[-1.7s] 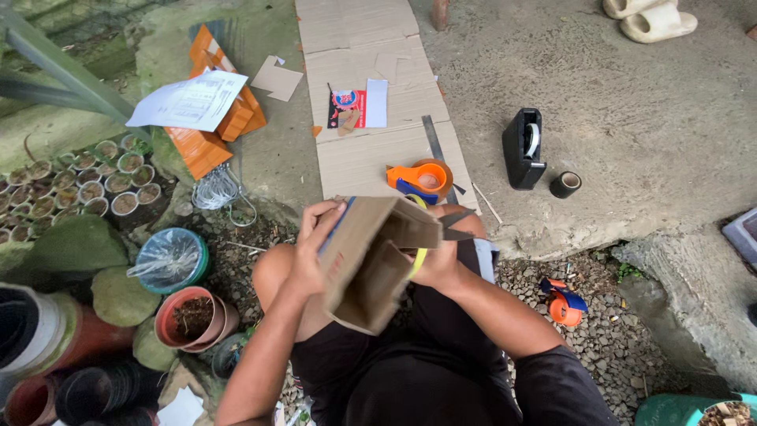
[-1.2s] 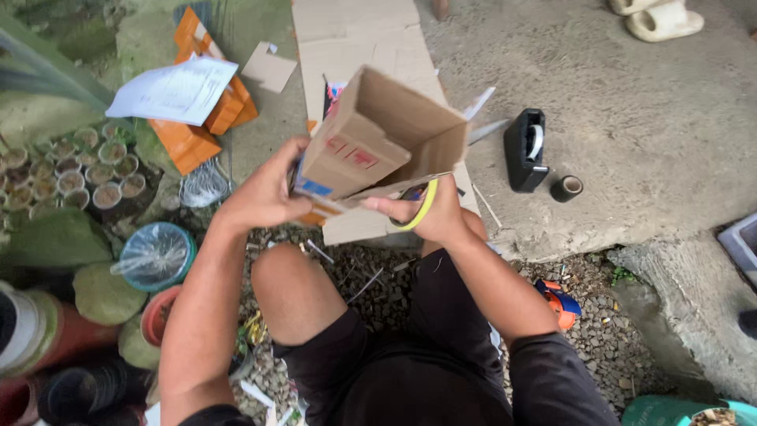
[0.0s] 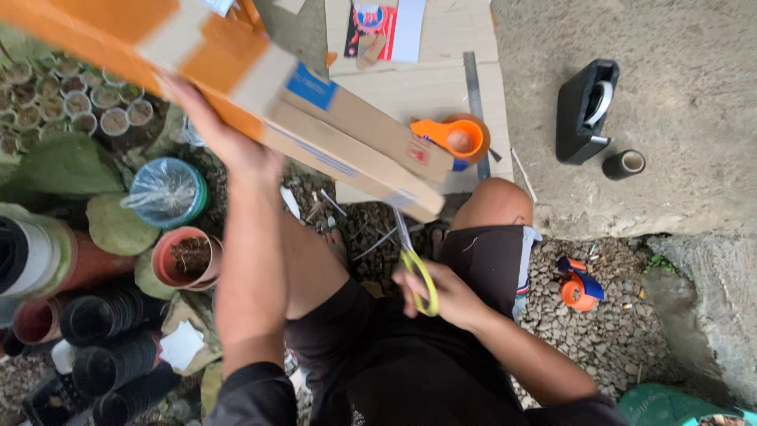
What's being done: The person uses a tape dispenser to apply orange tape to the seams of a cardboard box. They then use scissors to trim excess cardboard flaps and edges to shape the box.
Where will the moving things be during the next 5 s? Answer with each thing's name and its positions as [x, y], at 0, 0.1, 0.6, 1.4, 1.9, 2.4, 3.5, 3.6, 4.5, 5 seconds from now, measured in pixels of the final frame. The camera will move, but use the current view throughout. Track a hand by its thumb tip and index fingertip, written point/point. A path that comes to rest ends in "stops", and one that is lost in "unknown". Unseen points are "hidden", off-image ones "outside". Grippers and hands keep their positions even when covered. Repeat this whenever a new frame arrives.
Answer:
long cardboard box with orange tape: [278, 101] [268, 104] [287, 133] [270, 145] [266, 163] [257, 185] [246, 193] [245, 193] [356, 259] [384, 274]
yellow-handled scissors: [410, 260] [435, 287] [463, 320] [463, 315] [460, 313] [460, 313] [477, 322] [483, 322] [527, 232] [517, 251]
left hand: [175, 94]/[175, 45] [143, 76]/[167, 24] [154, 90]/[187, 43] [129, 138]/[152, 81] [162, 187]/[105, 154] [101, 238]/[105, 125] [118, 264]/[49, 217] [139, 253]/[64, 242] [371, 314]/[398, 293] [476, 270]/[494, 243]
right hand: [406, 276]/[397, 282] [431, 315]/[424, 306] [465, 398]/[476, 328] [452, 342]/[479, 321] [449, 332]/[478, 309] [457, 329]/[480, 309] [484, 362]/[495, 314] [493, 364]/[509, 317] [498, 250]/[514, 241] [491, 269]/[510, 259]

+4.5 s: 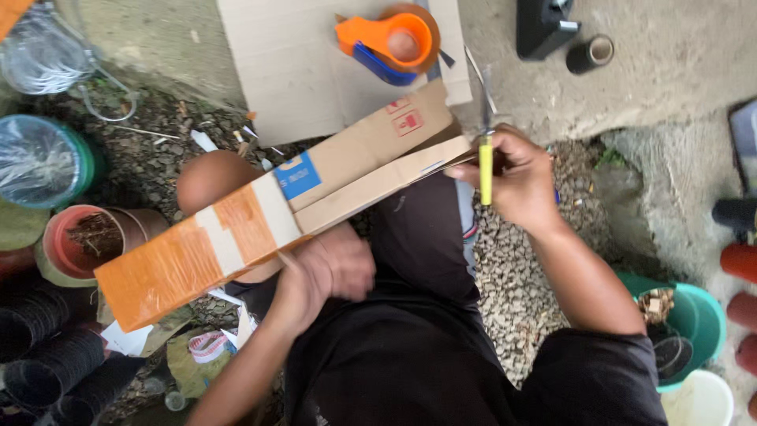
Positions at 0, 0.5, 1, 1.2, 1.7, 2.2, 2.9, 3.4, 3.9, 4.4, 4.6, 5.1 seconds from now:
long cardboard box with orange tape: [290, 207] [325, 222] [326, 209] [331, 213] [332, 213] [332, 209] [328, 211] [329, 209] [329, 204] [298, 182] [317, 204] [331, 221]
yellow-handled scissors: [486, 144] [475, 167] [521, 168] [548, 201] [489, 204] [485, 200] [478, 207] [478, 208] [474, 208] [469, 203] [470, 202] [479, 199]
left hand: [319, 269]/[348, 235] [432, 200]/[450, 165] [431, 185]/[426, 168] [442, 181]/[435, 166] [449, 181]/[438, 168] [453, 179]/[439, 171] [459, 166]/[440, 162] [460, 163]/[436, 157] [460, 166]/[446, 153] [389, 210]/[389, 169] [392, 197]/[387, 174] [390, 176]/[389, 162]
right hand: [454, 170]/[472, 157] [448, 191]/[468, 177] [487, 187]/[507, 166] [532, 226]/[568, 189] [504, 234]/[520, 183] [511, 216]/[518, 182] [501, 232]/[524, 184] [491, 225]/[521, 180] [488, 238]/[517, 190] [476, 241]/[516, 189] [484, 234]/[526, 184] [500, 233]/[533, 175]

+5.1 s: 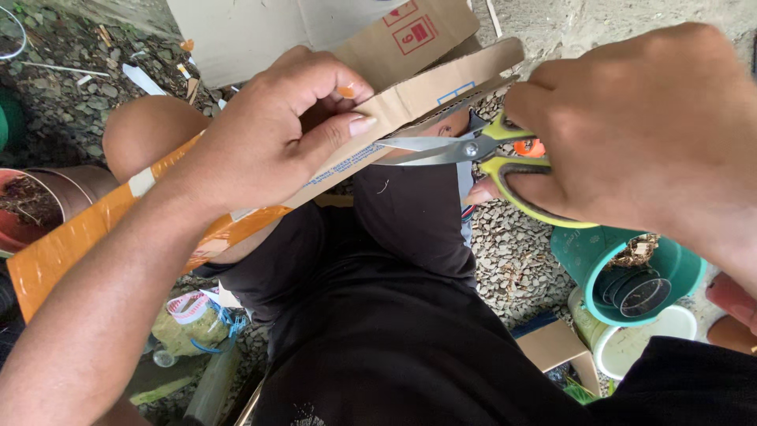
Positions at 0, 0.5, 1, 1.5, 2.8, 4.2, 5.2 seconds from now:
long cardboard box with orange tape: [290, 187] [296, 191] [291, 190] [285, 189] [282, 180] [274, 179] [259, 184]
yellow-handled scissors: [479, 149] [491, 149] [480, 140] [482, 134] [449, 142] [433, 157] [428, 160]
left hand: [365, 124]/[363, 103] [377, 124]/[375, 111] [383, 104]/[380, 106] [386, 106]/[387, 105] [396, 91]/[394, 95] [391, 87]/[394, 93] [362, 132]/[342, 9]
right hand: [502, 193]/[550, 117] [517, 196]/[560, 117] [507, 197]/[551, 106] [508, 158]/[548, 99] [472, 188]/[513, 107] [448, 186]/[503, 129] [454, 190]/[493, 128]

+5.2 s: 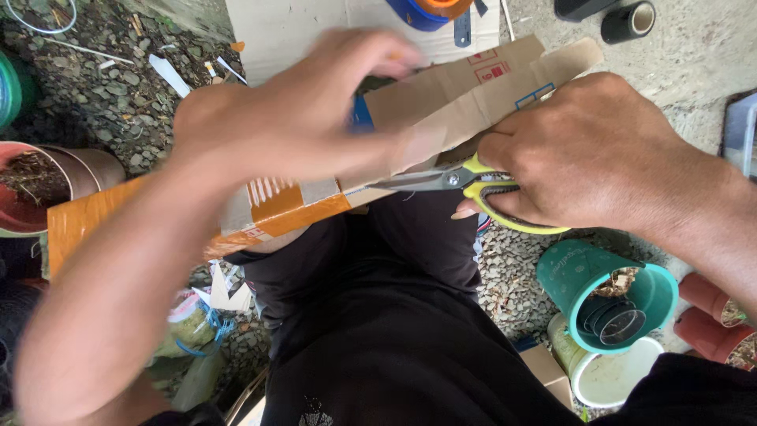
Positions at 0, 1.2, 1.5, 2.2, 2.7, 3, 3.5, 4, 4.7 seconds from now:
long cardboard box with orange tape: [325, 183] outside outside [239, 27] [249, 165] outside outside [284, 7] [173, 71]
yellow-handled scissors: [462, 179] outside outside [523, 192] [455, 203] [413, 165] [426, 76] [416, 142] [412, 237]
right hand: [484, 207]/[523, 157] outside outside [445, 207]/[476, 176] [407, 231]/[424, 203] [362, 202]/[384, 165] [367, 87]/[414, 37] [354, 182]/[397, 137] [355, 271]/[395, 218]

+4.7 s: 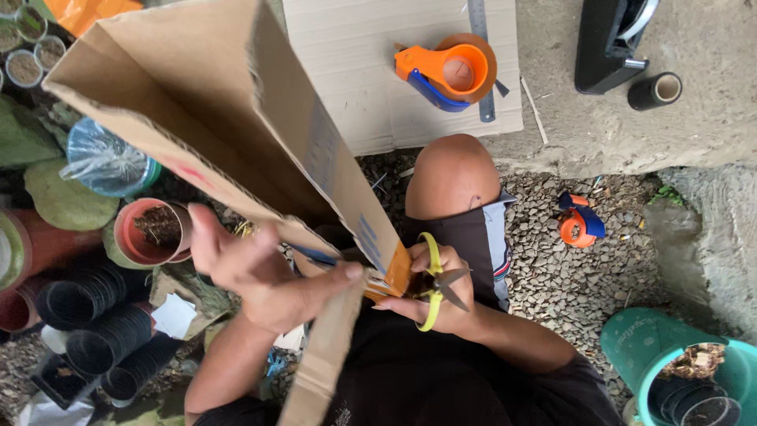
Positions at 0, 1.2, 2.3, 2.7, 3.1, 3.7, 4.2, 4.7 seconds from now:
long cardboard box with orange tape: [260, 154] [316, 166] [377, 196] [373, 182] [373, 182] [327, 93] [265, 134] [277, 183]
yellow-handled scissors: [435, 283] [476, 237] [458, 161] [462, 146] [510, 136] [463, 190] [406, 167] [416, 162]
narrow cardboard strip: hidden hidden [350, 172] [306, 113] [263, 24] [207, 27] stops
left hand: [358, 269]/[339, 263] [340, 223]/[330, 213] [388, 176]/[389, 162] [341, 139]/[332, 141] [288, 52]/[251, 48] [364, 183]/[330, 120] [349, 152]/[267, 59] [355, 180]/[262, 95]
right hand: [384, 310]/[419, 265] [453, 258]/[489, 224] [486, 171]/[519, 150] [497, 150]/[518, 137] [480, 149]/[498, 139] [391, 227]/[429, 184] [350, 169]/[385, 142] [355, 167]/[393, 134]

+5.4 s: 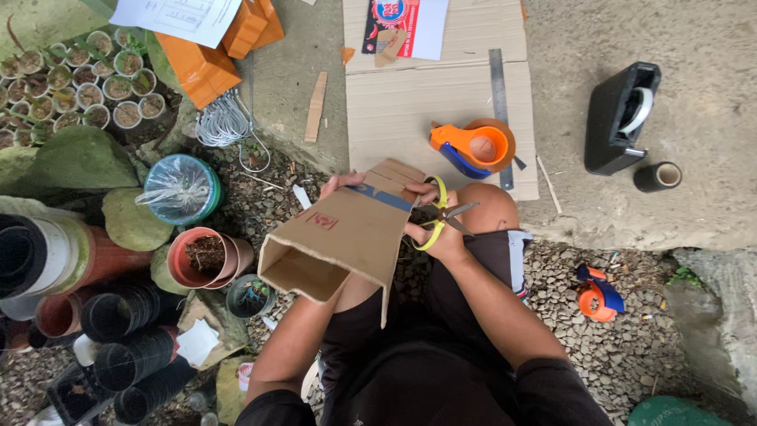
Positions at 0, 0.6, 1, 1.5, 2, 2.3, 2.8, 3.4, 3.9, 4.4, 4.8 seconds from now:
long cardboard box with orange tape: [343, 237] [351, 220] [364, 183] [417, 163] [419, 171] [407, 161] [388, 150] [481, 113] [394, 156] [371, 154] [342, 167]
yellow-handled scissors: [441, 214] [445, 205] [452, 193] [454, 193] [462, 189] [460, 179] [461, 181] [487, 191] [529, 264] [541, 250] [482, 328]
left hand: [355, 204]/[332, 169] [405, 228]/[343, 162] [409, 204]/[364, 140] [396, 193]/[381, 159] [400, 204]/[382, 176] [396, 202]/[380, 175] [385, 198]/[373, 176] [381, 201]/[385, 186] [297, 133]/[318, 106] [292, 116]/[315, 94] [252, 113]/[274, 97]
right hand: [395, 222]/[426, 195] [398, 206]/[429, 184] [400, 196]/[432, 170] [408, 189]/[424, 164] [412, 196]/[429, 156] [406, 194]/[430, 163] [408, 199]/[432, 163] [425, 164]/[448, 166] [502, 245]/[491, 203] [485, 263]/[481, 231] [466, 354]/[473, 346]

